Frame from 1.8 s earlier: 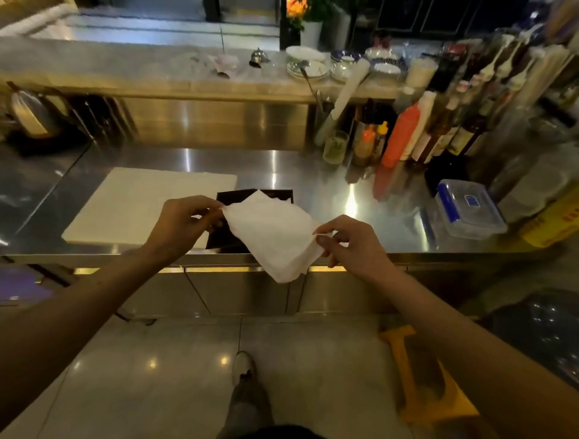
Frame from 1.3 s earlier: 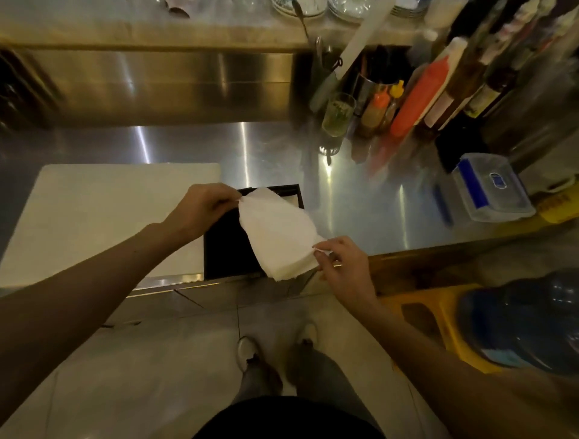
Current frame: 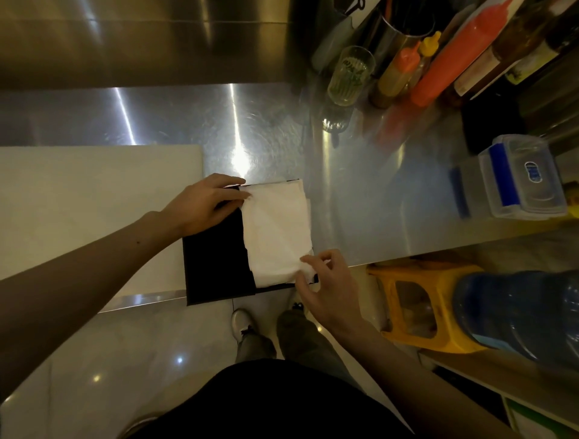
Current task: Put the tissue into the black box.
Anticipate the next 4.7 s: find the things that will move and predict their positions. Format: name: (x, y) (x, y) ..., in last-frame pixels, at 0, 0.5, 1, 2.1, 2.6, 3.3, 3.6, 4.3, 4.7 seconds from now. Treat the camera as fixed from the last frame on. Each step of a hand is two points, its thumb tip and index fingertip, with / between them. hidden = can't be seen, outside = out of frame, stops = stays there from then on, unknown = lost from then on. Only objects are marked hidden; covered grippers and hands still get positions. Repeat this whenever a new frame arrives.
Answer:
black tissue box: (246, 244) (246, 244) (246, 244) (246, 244) (246, 244) (266, 236) (277, 233) (276, 234) (281, 227)
left hand: (238, 204)/(246, 195) (234, 222)/(240, 197) (241, 223)/(232, 189) (227, 237)/(220, 210) (216, 236)/(192, 214) (231, 234)/(241, 229) (281, 248)/(258, 225) (279, 249)/(252, 226) (279, 238)/(258, 217)
right hand: (297, 274)/(303, 259) (264, 230)/(271, 201) (265, 248)/(270, 221) (252, 236)/(252, 208) (267, 236)/(269, 208) (323, 211)/(297, 217) (317, 212)/(296, 218) (304, 233)/(299, 222) (312, 228)/(304, 228)

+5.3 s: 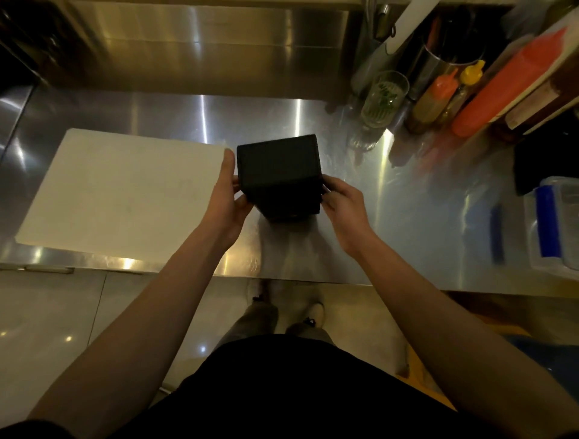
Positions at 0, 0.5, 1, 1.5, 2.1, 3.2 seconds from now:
stack of white tissues: hidden (291, 168) (297, 191) (297, 191) (297, 191) (295, 187)
black tissue box: (281, 177) (293, 185) (298, 194) stops
left hand: (233, 156)/(255, 164) (263, 175)/(260, 162) (278, 212)/(271, 182) stops
right hand: (325, 194)/(316, 176) (315, 176)/(322, 167) (313, 197)/(316, 178) (295, 195)/(298, 191) (298, 188)/(299, 189) (300, 193)/(303, 187)

